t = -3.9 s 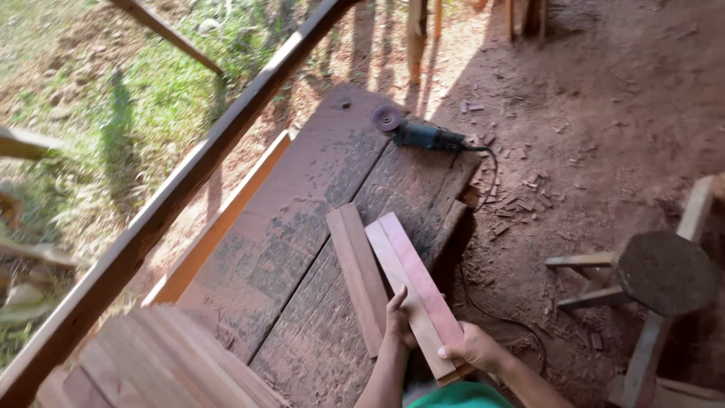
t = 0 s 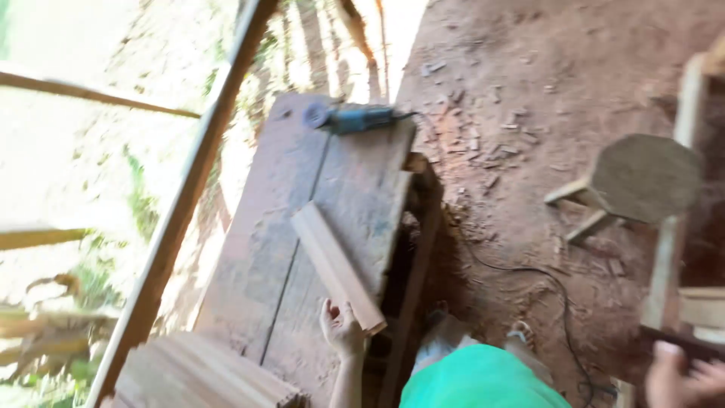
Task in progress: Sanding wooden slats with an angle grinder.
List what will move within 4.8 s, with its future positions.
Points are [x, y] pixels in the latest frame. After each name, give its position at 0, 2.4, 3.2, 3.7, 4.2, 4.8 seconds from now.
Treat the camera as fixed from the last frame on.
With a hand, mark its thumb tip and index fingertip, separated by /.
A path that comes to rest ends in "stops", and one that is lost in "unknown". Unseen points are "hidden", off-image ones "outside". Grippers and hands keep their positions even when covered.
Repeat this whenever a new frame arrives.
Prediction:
bunch of pale pinkish wooden slats: [685, 343] outside outside outside outside outside
left hand: [347, 305]/[330, 300] outside unknown
right hand: [666, 348]/[682, 351] outside outside outside outside outside

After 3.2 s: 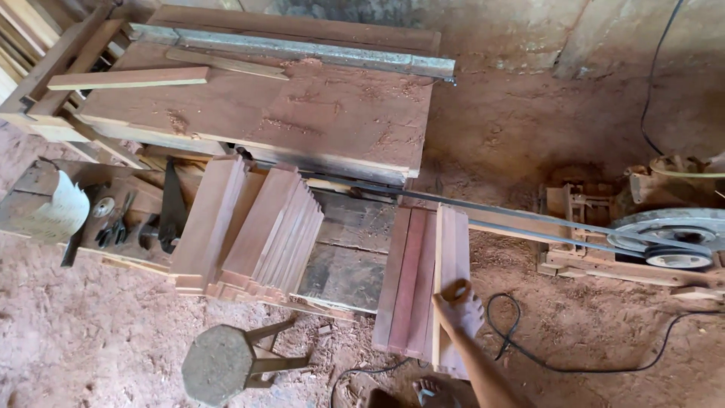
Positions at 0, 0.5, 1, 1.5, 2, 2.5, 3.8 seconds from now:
bunch of pale pinkish wooden slats: [452, 286] [437, 284] [439, 290] [433, 282] stops
right hand: [436, 298]/[464, 283] [410, 292]/[447, 280] [424, 300]/[457, 284] [434, 280]/[460, 272] [437, 289]/[456, 275] [441, 328]/[449, 312] [446, 371]/[450, 365]

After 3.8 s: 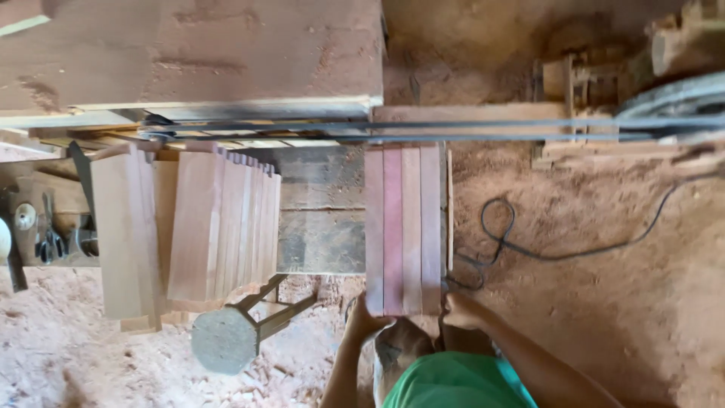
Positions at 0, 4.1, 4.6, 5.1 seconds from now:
left hand: [391, 318]/[367, 291] outside outside outside

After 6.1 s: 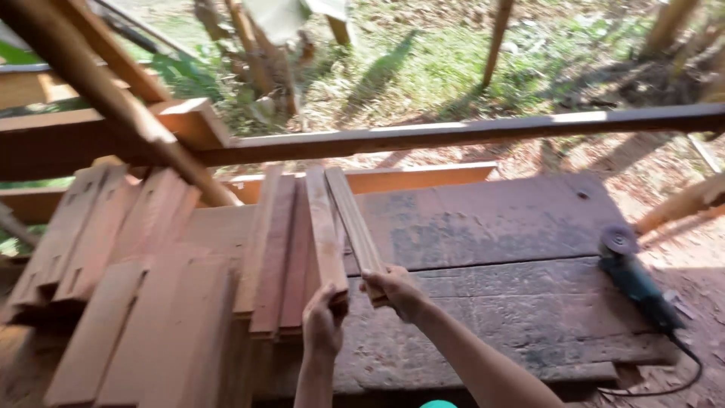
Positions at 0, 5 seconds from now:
bunch of light tan wooden slats: [343, 233] [456, 295]
bunch of tan and reddish wooden slats: [270, 247] [424, 285]
left hand: [335, 291]/[341, 293] [445, 373]/[444, 332]
right hand: [370, 278]/[371, 283] outside

